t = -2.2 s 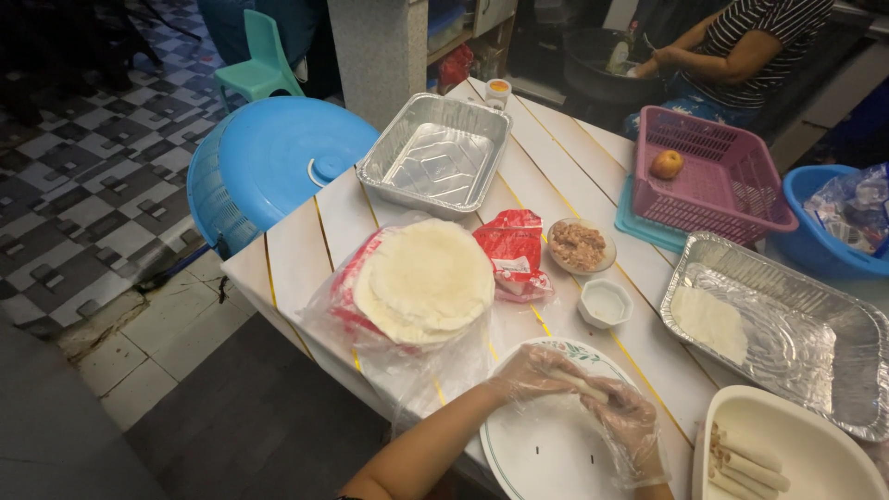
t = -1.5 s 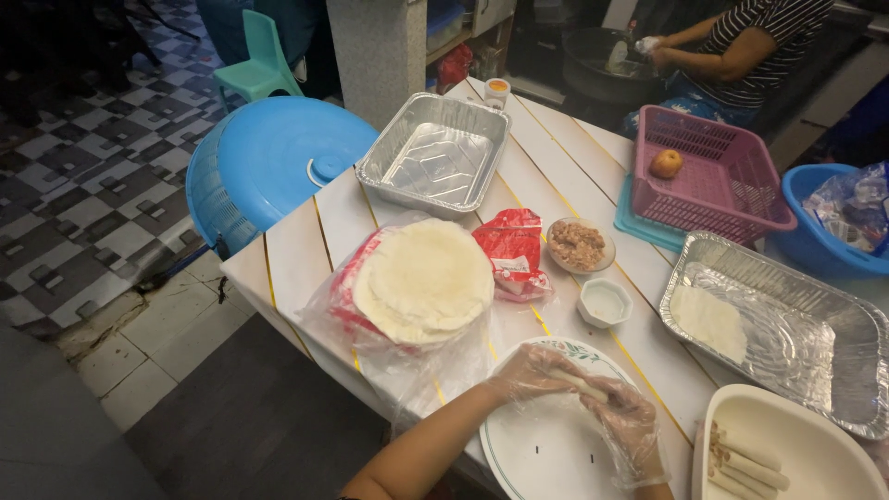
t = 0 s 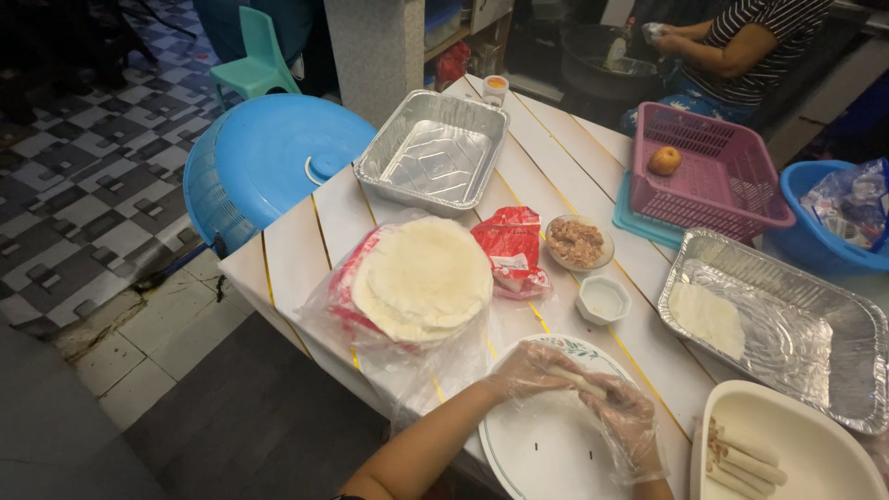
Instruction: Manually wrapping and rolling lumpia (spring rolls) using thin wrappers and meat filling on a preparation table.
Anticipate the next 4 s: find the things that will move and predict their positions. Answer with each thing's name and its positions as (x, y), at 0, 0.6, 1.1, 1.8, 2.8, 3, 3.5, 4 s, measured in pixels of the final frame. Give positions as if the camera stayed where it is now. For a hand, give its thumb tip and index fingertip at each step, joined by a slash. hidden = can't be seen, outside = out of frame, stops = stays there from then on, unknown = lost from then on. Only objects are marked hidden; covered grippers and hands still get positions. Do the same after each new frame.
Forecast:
rolled lumpia: (578, 382) (579, 382) (584, 377) outside (738, 495) stops
left hand: (577, 383)/(581, 373) (577, 384)/(581, 372) (565, 375)/(570, 365) (575, 371)/(578, 369) (580, 374)/(583, 370) (580, 373)/(583, 370) (572, 365)/(578, 356) (534, 331)/(532, 334)
right hand: (581, 395)/(589, 380) (582, 394)/(588, 378) (605, 390)/(611, 381) outside/(837, 499) outside/(788, 488) outside outside (750, 352)/(766, 322)

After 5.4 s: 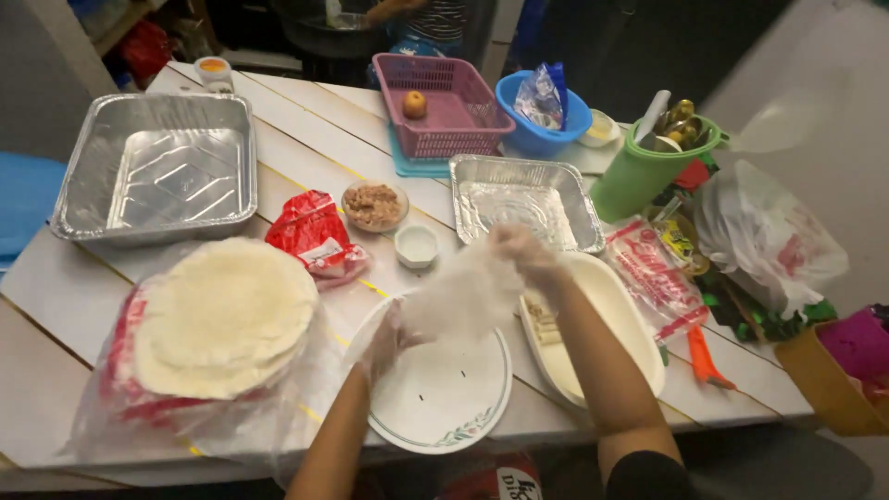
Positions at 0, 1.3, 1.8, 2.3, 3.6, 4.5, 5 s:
thin lumpia wrapper: (458, 294) (469, 433) (437, 432) (440, 350) (435, 329) (431, 358) (425, 347)
left hand: (402, 302)/(426, 297) (434, 426)/(439, 414) (400, 405)/(428, 391) (400, 321)/(400, 318) (398, 358)/(398, 348) (395, 335)/(393, 339) (391, 315)/(391, 315)
right hand: (493, 250)/(491, 250) (511, 424)/(518, 380) (469, 403)/(471, 390) (483, 307)/(475, 302) (483, 330)/(476, 326) (457, 317)/(457, 313) (452, 307)/(451, 299)

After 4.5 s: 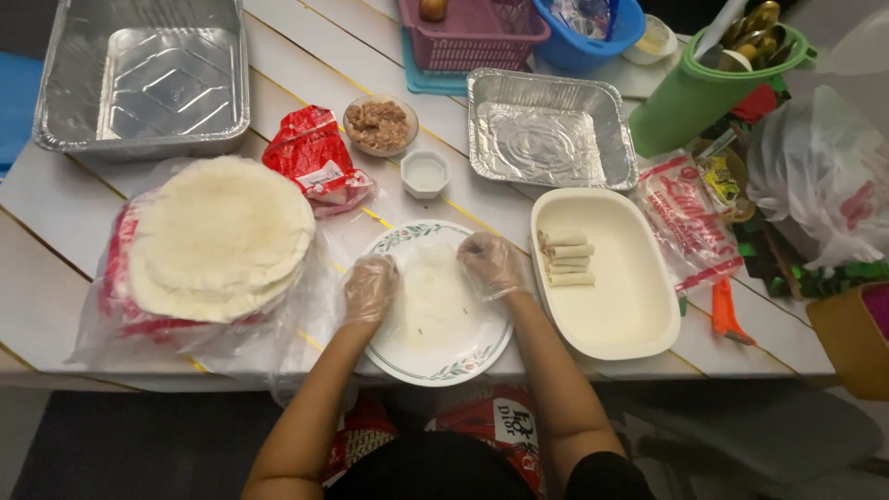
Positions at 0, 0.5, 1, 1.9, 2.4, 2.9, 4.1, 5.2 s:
thin lumpia wrapper: (431, 294) (426, 284) (443, 267) stops
portion of meat filling: hidden hidden hidden hidden hidden hidden (451, 193) (442, 304)
left hand: (394, 269)/(392, 273) (391, 248)/(392, 248) (397, 238)/(397, 231) (397, 246)/(396, 249) (395, 244)/(396, 246) (395, 239)/(394, 243) (415, 255)/(413, 251) (436, 311)/(430, 301)
right hand: (460, 254)/(460, 250) (455, 244)/(455, 236) (440, 169)/(435, 160) (348, 135)/(354, 139) (373, 127)/(372, 119) (368, 148)/(368, 130) (455, 186)/(453, 184) (448, 316)/(443, 304)

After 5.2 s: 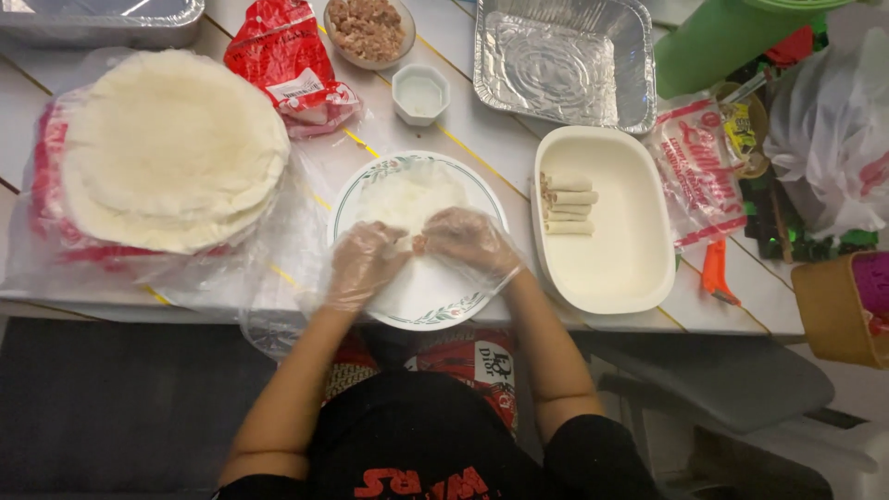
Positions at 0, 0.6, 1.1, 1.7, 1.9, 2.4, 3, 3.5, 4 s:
right hand: (423, 257)/(419, 243) (422, 245)/(423, 233) (432, 237)/(427, 225) (429, 239)/(428, 231) (436, 240)/(430, 227) (431, 246)/(427, 230) (429, 239)/(422, 226) (429, 242)/(428, 233) (433, 238)/(430, 229)

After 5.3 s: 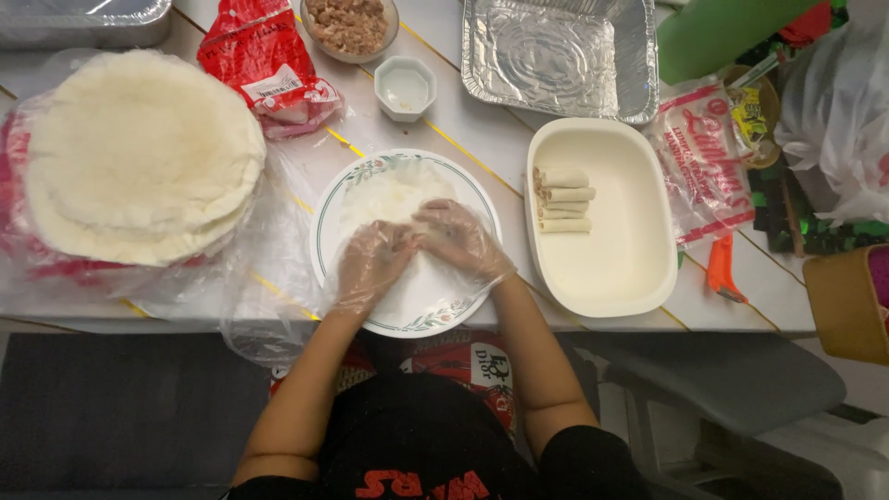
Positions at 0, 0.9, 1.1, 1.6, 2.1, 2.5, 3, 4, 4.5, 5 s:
portion of meat filling: hidden (405, 245) (405, 242) (415, 243) (412, 240) (410, 245) (413, 244) (421, 236) (417, 239) (411, 241)
left hand: (409, 249)/(408, 241) (405, 253)/(399, 245) (402, 252)/(398, 247) (408, 246)/(406, 235) (408, 249)/(410, 242) (378, 248)/(379, 235) (401, 253)/(398, 243) (413, 247)/(412, 241) (408, 247)/(406, 242) (407, 250)/(405, 243)
right hand: (408, 243)/(405, 227) (410, 248)/(409, 233) (410, 248)/(407, 238) (433, 239)/(437, 220) (417, 248)/(414, 235) (420, 241)/(422, 229) (418, 246)/(418, 226) (434, 229)/(429, 232) (416, 245)/(417, 238) (413, 245)/(409, 241)

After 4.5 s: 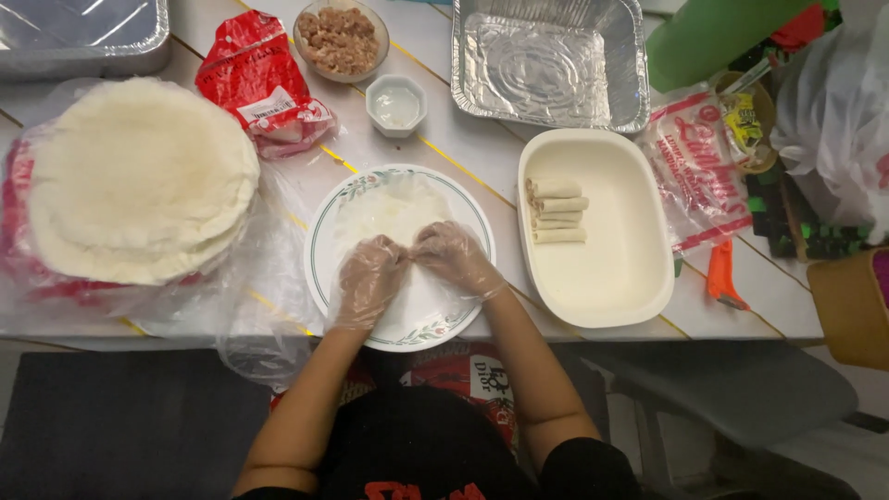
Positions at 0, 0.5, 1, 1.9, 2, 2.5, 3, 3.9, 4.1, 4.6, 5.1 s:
thin lumpia wrapper: (392, 219) (392, 219) (392, 219) (397, 232) (392, 233) (379, 236) (390, 220) (389, 223) stops
portion of meat filling: (410, 254) (403, 257) (393, 267) (376, 275) (376, 275) (376, 275) (391, 256) (393, 253) (389, 255) (389, 255) hidden
left hand: (403, 262)/(402, 257) (402, 265)/(400, 258) (380, 268)/(380, 263) (306, 270)/(305, 258) (320, 272)/(322, 259) (351, 261)/(360, 250) (398, 255)/(392, 256) (387, 249)/(381, 252) (388, 254)/(384, 251) (313, 254)/(315, 244) (362, 263)/(366, 242)
right hand: (411, 260)/(411, 253) (407, 260)/(402, 256) (404, 270)/(399, 261) (368, 285)/(366, 281) (374, 279)/(371, 271) (393, 265)/(384, 251) (396, 259)/(399, 246) (407, 252)/(403, 250) (406, 254)/(399, 253) (338, 287)/(343, 285) (399, 256)/(401, 240)

